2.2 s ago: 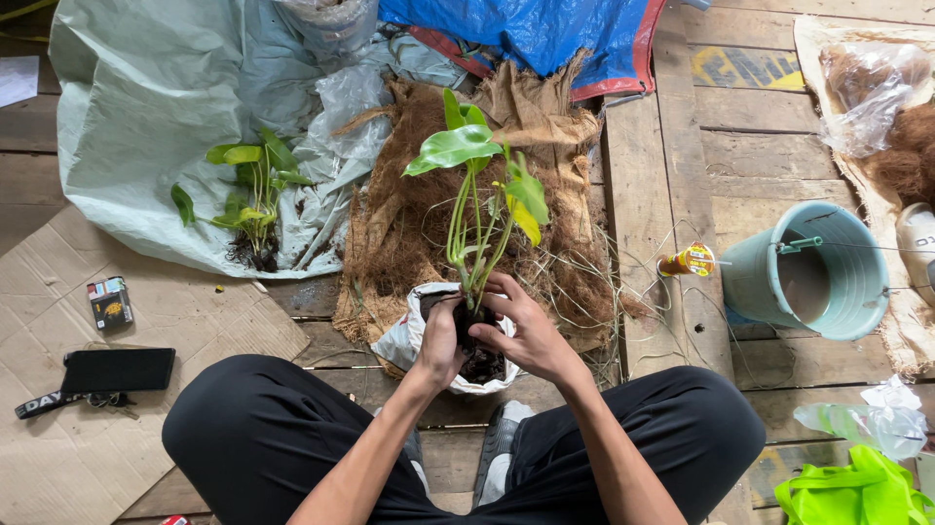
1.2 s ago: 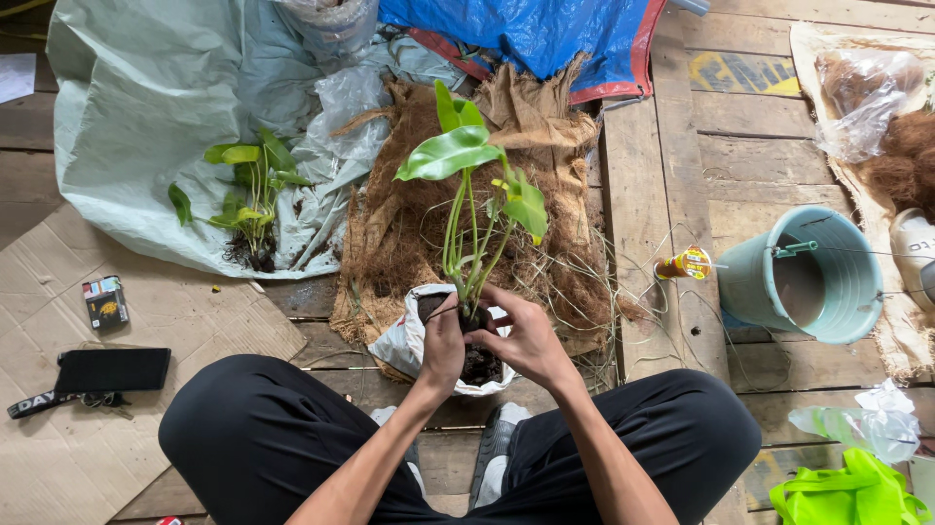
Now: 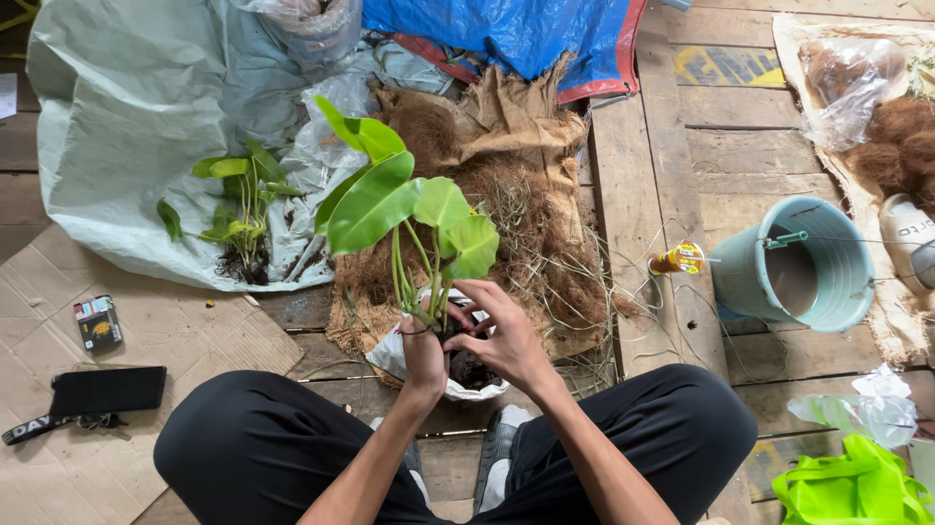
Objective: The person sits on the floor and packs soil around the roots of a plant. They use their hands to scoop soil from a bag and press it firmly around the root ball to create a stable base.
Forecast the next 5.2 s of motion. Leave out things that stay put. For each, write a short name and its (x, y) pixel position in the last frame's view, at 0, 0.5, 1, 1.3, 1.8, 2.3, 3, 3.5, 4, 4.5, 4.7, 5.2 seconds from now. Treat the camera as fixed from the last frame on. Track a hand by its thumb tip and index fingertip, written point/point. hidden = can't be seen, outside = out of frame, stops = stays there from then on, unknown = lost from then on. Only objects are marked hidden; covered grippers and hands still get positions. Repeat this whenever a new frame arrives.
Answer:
leafy green plant with soil root ball: (416, 241) (385, 241) (378, 257) (377, 251) (367, 263) (370, 244) (357, 254) (343, 241) (347, 238) (366, 240) stops
left hand: (426, 299)/(453, 314) (405, 297)/(435, 307) (415, 307)/(439, 313) (418, 302)/(441, 312) (430, 309)/(457, 312) (419, 300)/(446, 307) (405, 295)/(467, 315) (416, 298)/(439, 312) (420, 304)/(446, 317) (391, 293)/(449, 324) stops
right hand: (446, 347)/(452, 280) (447, 336)/(447, 294) (454, 350)/(449, 316) (440, 371)/(451, 315) (437, 405)/(463, 320) (458, 344)/(459, 305) (446, 354)/(457, 309) (478, 298)/(474, 285) (473, 358)/(476, 344) (474, 377)/(480, 346) (471, 381)/(479, 348) (458, 366)/(468, 345)

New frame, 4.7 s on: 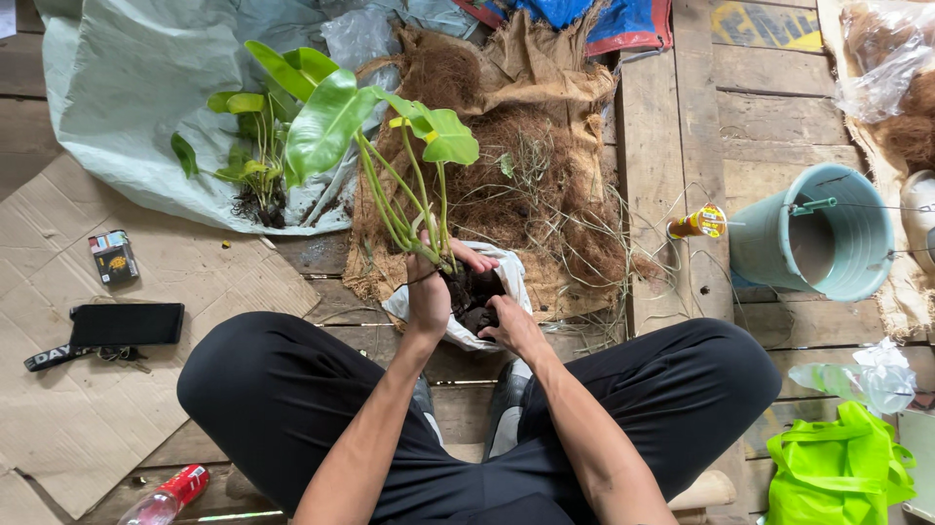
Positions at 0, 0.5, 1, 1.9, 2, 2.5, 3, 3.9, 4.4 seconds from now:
leafy green plant with soil root ball: (392, 178) (392, 178) (390, 176) (366, 187) (364, 189) (365, 185) (362, 211) (372, 195) (390, 211)
dark clump of soil: hidden hidden hidden (488, 292) (487, 288) (500, 252) (477, 267) hidden hidden
left hand: (418, 233)/(473, 269) (418, 234)/(471, 271) (415, 233)/(470, 270) (419, 239)/(457, 260) (432, 246)/(457, 259) (437, 240)/(474, 253) (442, 254)/(473, 244) (446, 254)/(476, 250) (457, 261)/(483, 267)
right hand: (480, 335)/(489, 304) (467, 320)/(477, 301) (474, 317)/(484, 297) (479, 300)/(491, 275) (480, 297)/(494, 277) (517, 243)/(498, 229) (480, 280)/(486, 249) (479, 299)/(484, 263) (474, 303)/(482, 270)

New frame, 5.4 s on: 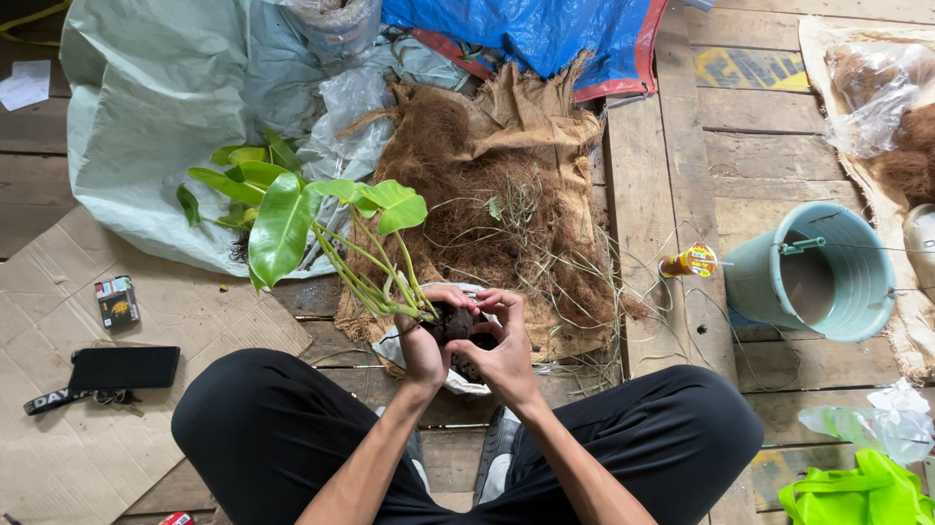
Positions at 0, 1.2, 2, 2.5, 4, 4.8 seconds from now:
leafy green plant with soil root ball: (355, 251) (397, 263) (415, 247) (404, 260) (450, 207) (325, 280)
left hand: (431, 295)/(454, 304) (444, 309)/(477, 289) (470, 306)/(503, 288) (450, 294)/(500, 279) (437, 263)/(487, 254) (411, 285)/(459, 300)
right hand: (446, 347)/(484, 300) (453, 351)/(461, 305) (490, 337)/(493, 303) (483, 345)/(480, 309) (491, 342)/(489, 286) (464, 341)/(473, 288)

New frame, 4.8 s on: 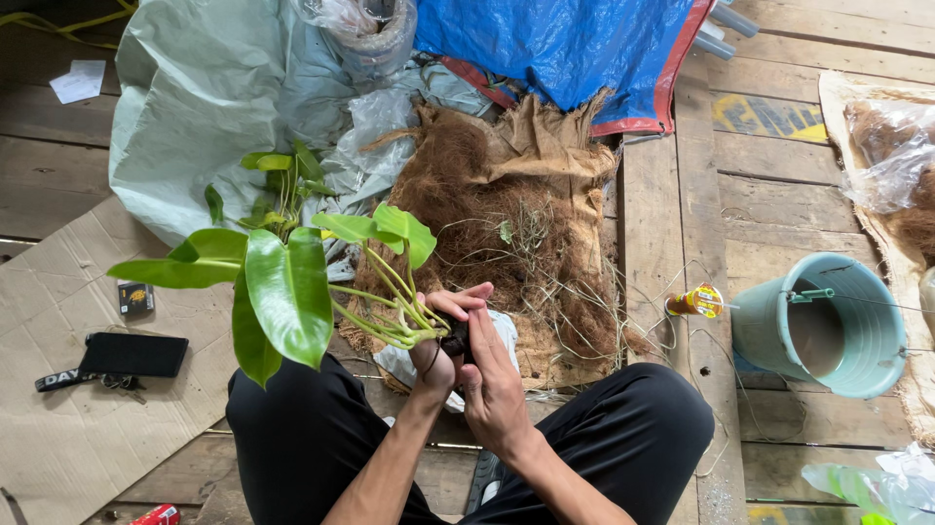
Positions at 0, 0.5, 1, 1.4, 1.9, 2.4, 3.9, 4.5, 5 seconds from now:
leafy green plant with soil root ball: (336, 289) (345, 286) (356, 275) (366, 272) (340, 275) (321, 270) (380, 273) (483, 215) (500, 224)
left hand: (417, 301)/(462, 320) (435, 301)/(464, 292) (428, 296)/(470, 292) (434, 294)/(476, 292) (418, 294)/(458, 287) (401, 297)/(445, 292) (428, 294)/(474, 283) (489, 309)/(498, 281) (496, 311)/(504, 284)
right hand: (463, 360)/(476, 310) (454, 367)/(472, 314) (461, 367)/(466, 320) (459, 369)/(462, 319) (454, 363)/(476, 318) (451, 374)/(463, 318) (460, 356)/(486, 299) (509, 338)/(510, 296) (513, 330)/(505, 306)

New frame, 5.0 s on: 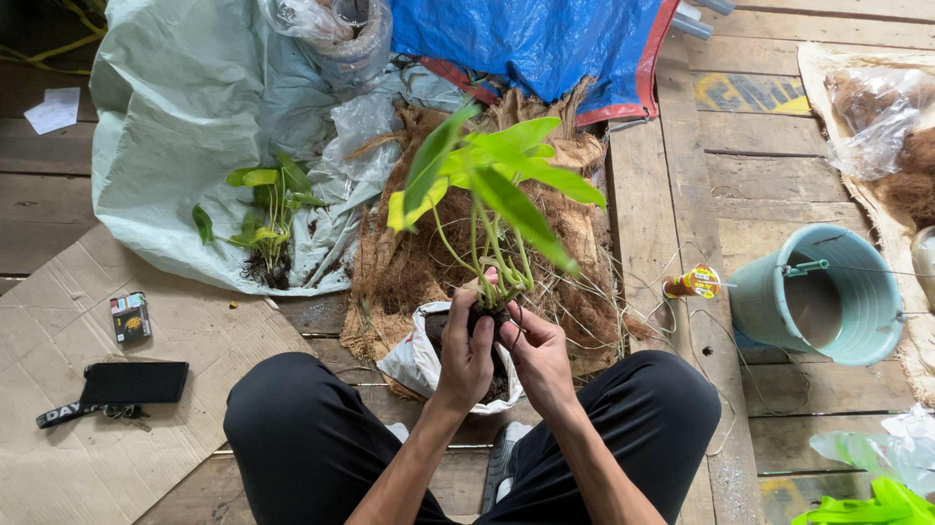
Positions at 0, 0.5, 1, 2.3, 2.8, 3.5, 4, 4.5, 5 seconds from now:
leafy green plant with soil root ball: (485, 222) (484, 239) (470, 238) (472, 252) (470, 239) (323, 273) (306, 279) (263, 276) (304, 278)
left hand: (489, 311)/(494, 283) (466, 317)/(487, 296) (469, 316)/(486, 287) (470, 312)/(488, 296) (439, 290)/(486, 283) (427, 303)/(446, 314) (408, 304)/(432, 315) (372, 304)/(407, 323) (405, 312)/(428, 324)
right hand: (508, 327)/(499, 303) (509, 318)/(492, 306) (508, 314)/(493, 300) (504, 310)/(494, 304) (503, 310)/(483, 300) (505, 301)/(497, 291) (463, 389)/(465, 367) (449, 347)/(443, 322) (437, 331)/(437, 333)

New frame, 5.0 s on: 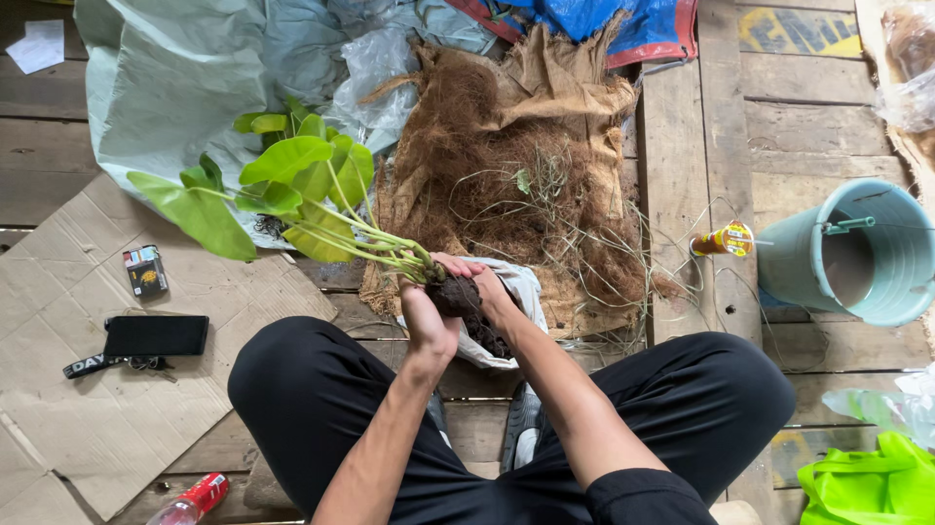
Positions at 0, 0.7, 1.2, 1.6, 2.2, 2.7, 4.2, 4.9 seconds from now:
leafy green plant with soil root ball: (324, 222) (323, 220) (305, 230) (306, 229) (317, 226) (305, 218) (357, 235) (346, 241)
left hand: (427, 260)/(452, 272) (403, 256)/(434, 277) (394, 242)/(437, 263) (387, 244)/(435, 259) (391, 245)/(441, 259) (380, 236)/(430, 245) (425, 252)/(483, 262) (408, 258)/(458, 274)
right hand: (452, 286)/(452, 287) (466, 285)/(471, 264) (473, 264)/(464, 258) (495, 279)/(483, 267) (505, 277)/(483, 264) (511, 275)/(495, 256) (497, 299)/(489, 275) (467, 327)/(469, 286)

